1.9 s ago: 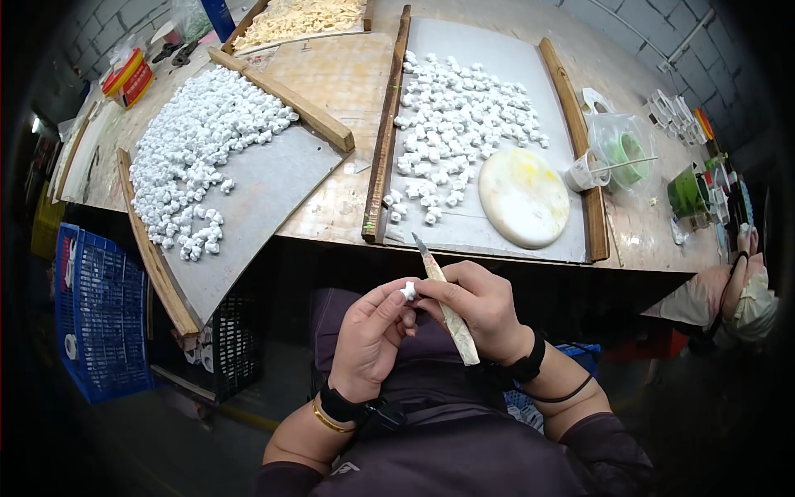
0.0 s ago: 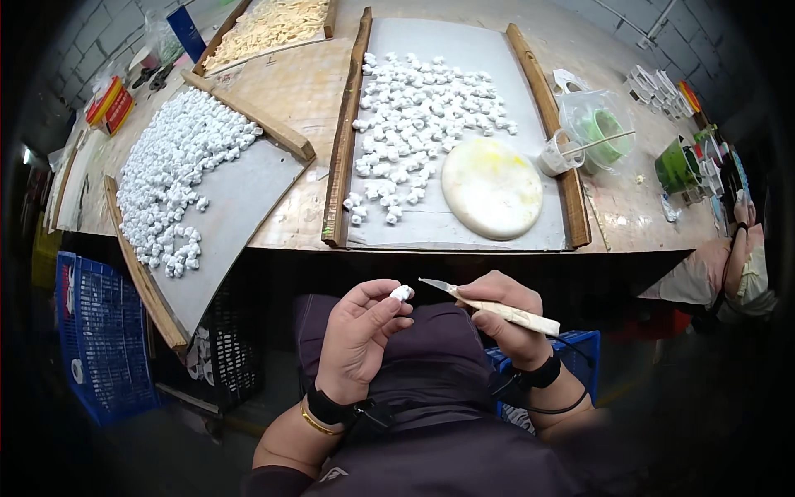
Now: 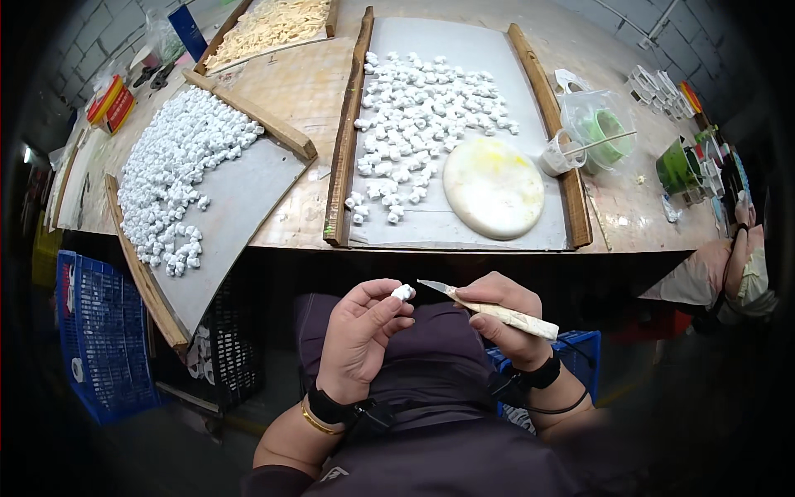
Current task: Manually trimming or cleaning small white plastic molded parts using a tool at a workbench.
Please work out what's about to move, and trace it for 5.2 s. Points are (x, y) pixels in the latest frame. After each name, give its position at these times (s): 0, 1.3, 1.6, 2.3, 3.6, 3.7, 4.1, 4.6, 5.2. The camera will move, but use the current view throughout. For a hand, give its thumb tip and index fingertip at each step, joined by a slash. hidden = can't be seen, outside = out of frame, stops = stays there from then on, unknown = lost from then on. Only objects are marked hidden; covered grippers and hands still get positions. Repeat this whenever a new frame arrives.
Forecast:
trimming knife with white wrapped handle: (488, 309) (477, 325) (479, 321) (475, 318) (466, 86) (472, 51) (476, 74) (410, 1) (353, 277)
left hand: (393, 299)/(396, 284) (394, 299)/(396, 288) (392, 297)/(396, 288) (392, 298)/(393, 285) (358, 287)/(357, 277) (330, 281)/(330, 274) (237, 285)/(238, 277) (215, 254)/(201, 241) (189, 252)/(180, 248)
right hand: (469, 323)/(461, 293) (456, 334)/(446, 308) (458, 331)/(450, 305) (457, 329)/(451, 304) (457, 81)/(455, 75) (472, 54)/(464, 50) (484, 72)/(474, 71) (395, 5)/outside (350, 282)/(303, 280)

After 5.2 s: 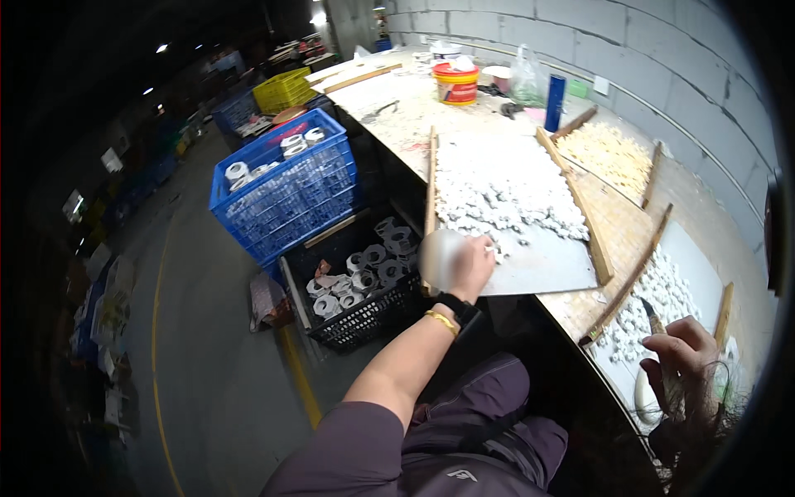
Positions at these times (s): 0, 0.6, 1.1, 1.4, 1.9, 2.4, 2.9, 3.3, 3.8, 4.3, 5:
trimming knife with white wrapped handle: (662, 354) (625, 433) (622, 423) (628, 422) (633, 437) (652, 437) (651, 437) (654, 438) (643, 441) (637, 446) (635, 448)
small white molded part: hidden (568, 336) (614, 399) (621, 403) (622, 412) (616, 408) (615, 409) (616, 407) (623, 407) stops
left hand: (489, 251)/(485, 243) (561, 336)/(573, 327) (610, 395)/(610, 391) (616, 398)/(613, 397) (621, 409)/(626, 402) (615, 406)/(618, 400) (613, 410)/(618, 401) (614, 405)/(617, 399) (621, 401)/(622, 399) stops
right hand: (650, 357)/(653, 342) (606, 425)/(620, 409) (611, 415)/(629, 400) (618, 412)/(634, 400) (626, 420)/(647, 410) (651, 424)/(658, 419) (653, 427)/(654, 420) (661, 432)/(653, 423) (641, 444)/(639, 426) (627, 447)/(639, 430) (624, 448)/(638, 430)

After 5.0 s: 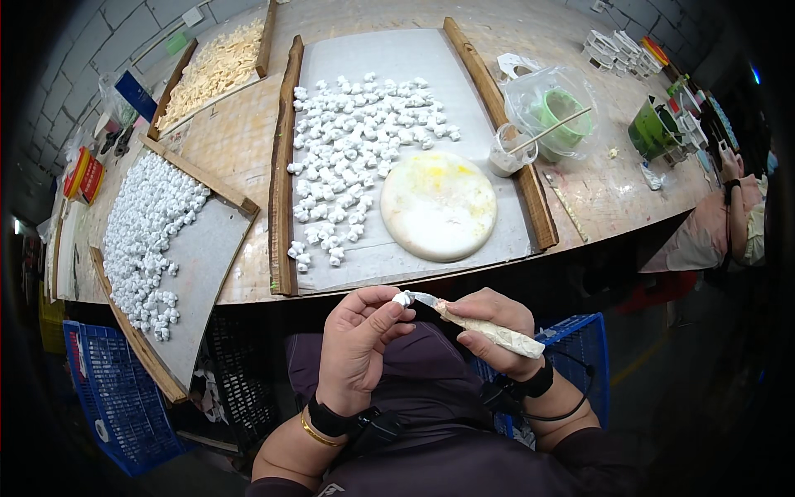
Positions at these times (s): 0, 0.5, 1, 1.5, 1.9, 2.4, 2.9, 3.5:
left hand: (392, 304)/(393, 292) (396, 304)/(395, 291) (400, 307)/(394, 290) (405, 308)/(392, 288) (403, 307)/(396, 291) (401, 304)/(400, 292) (408, 312)/(396, 291) (399, 314)/(389, 293)
right hand: (461, 339)/(452, 307) (462, 338)/(454, 309) (466, 337)/(461, 310) (462, 340)/(456, 316) (461, 340)/(457, 313) (467, 337)/(462, 309) (460, 329)/(463, 302) (479, 320)/(450, 297)

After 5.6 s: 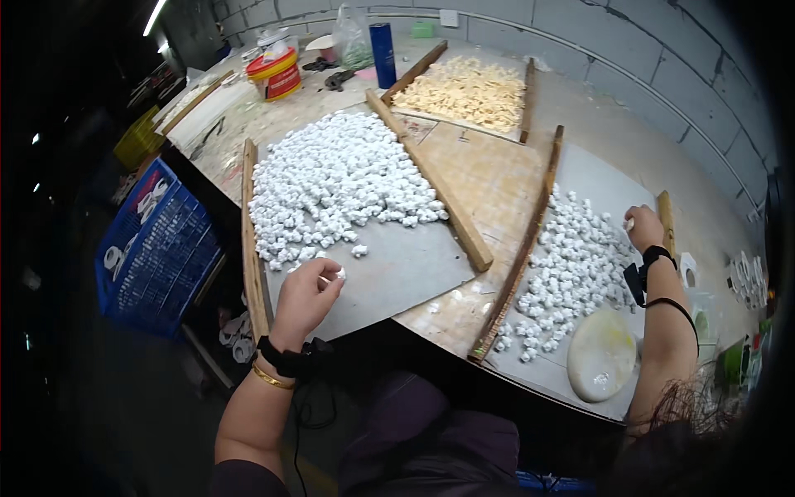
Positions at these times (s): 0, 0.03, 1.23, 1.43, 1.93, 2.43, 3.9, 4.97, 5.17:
trimming knife with white wrapped handle: (629, 225) (628, 225) (530, 433) (526, 443) (594, 426) (610, 412) (617, 413) (590, 440) (586, 442)
small white molded part: (340, 273) (340, 273) (446, 357) (459, 372) (488, 388) (522, 391) (558, 389) (566, 395) (567, 395)
left hand: (340, 281)/(335, 269) (339, 282)/(335, 271) (435, 366)/(445, 342) (448, 380)/(459, 357) (482, 397)/(486, 375) (516, 393)/(522, 380) (551, 390)/(554, 380) (562, 394)/(563, 386) (564, 394)/(563, 386)
right hand: (627, 222)/(624, 217) (629, 223)/(627, 218) (501, 445)/(509, 416) (500, 453)/(511, 425) (582, 421)/(593, 406) (605, 402)/(611, 394) (626, 410)/(611, 400) (575, 442)/(591, 423) (571, 445)/(587, 427)

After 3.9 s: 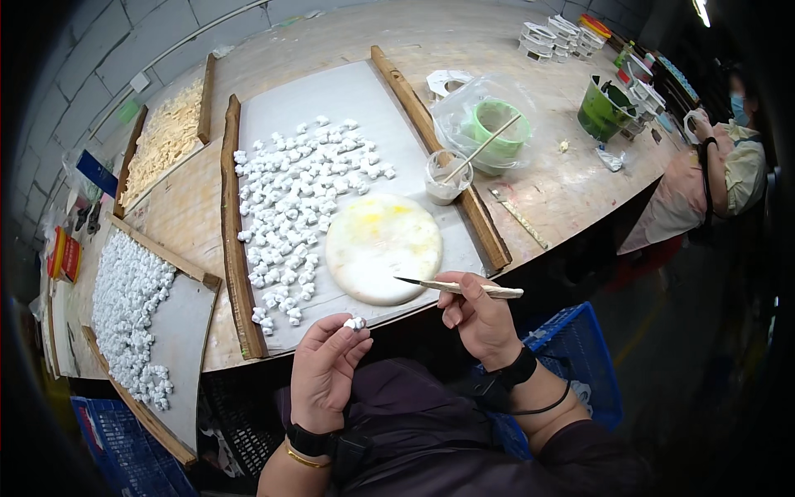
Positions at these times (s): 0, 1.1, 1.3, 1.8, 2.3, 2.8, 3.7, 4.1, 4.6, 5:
trimming knife with white wrapped handle: (460, 287) (435, 346) (433, 352) (443, 350) (434, 355) (436, 356) (433, 355) (430, 351) (438, 359) (445, 348)
left hand: (344, 331)/(344, 318) (351, 329)/(352, 319) (352, 329)/(351, 319) (358, 334)/(353, 320) stops
right hand: (466, 277)/(438, 281) (420, 360)/(410, 334) (419, 366)/(411, 340) (428, 364)/(420, 338) (420, 369)/(415, 345) (422, 369)/(417, 346) (417, 371)/(414, 343) (412, 362)/(409, 336) (421, 373)/(420, 349) (423, 362)/(420, 340)

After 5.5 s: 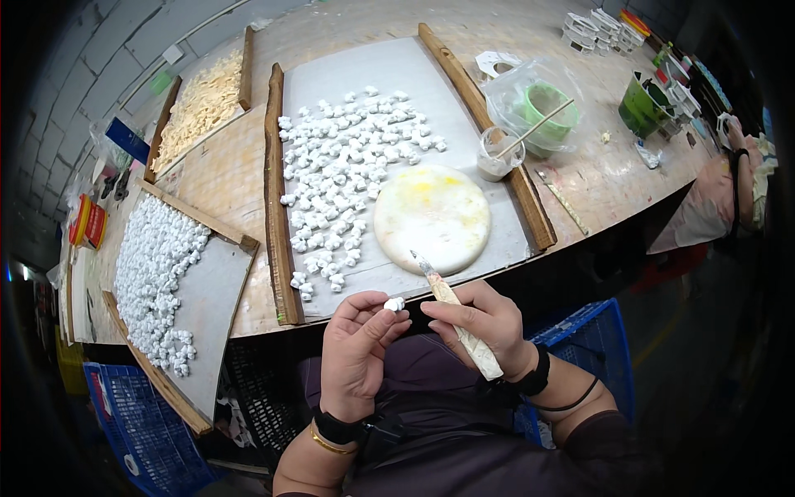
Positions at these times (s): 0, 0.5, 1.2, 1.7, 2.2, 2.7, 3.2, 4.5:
trimming knife with white wrapped handle: (457, 317) (408, 326) (314, 257) (321, 275) (364, 322) (365, 351) (404, 345) (493, 277)
small white molded part: (394, 304) (375, 320) hidden hidden hidden hidden hidden hidden
small white molded part: hidden hidden hidden hidden (184, 342) (276, 348) (317, 332) (358, 319)
left hand: (387, 313)/(381, 295) (385, 330)/(369, 302) (196, 335)/(195, 326) (199, 350)/(190, 342) (188, 348)/(181, 340) (260, 356)/(275, 331) (298, 338)/(315, 320) (341, 322)/(361, 310)
right hand: (437, 323)/(428, 306) (402, 336)/(381, 320) (319, 255)/(308, 255) (319, 279)/(303, 272) (356, 323)/(336, 317) (357, 355)/(336, 347) (388, 353)/(375, 335) (474, 277)/(472, 259)

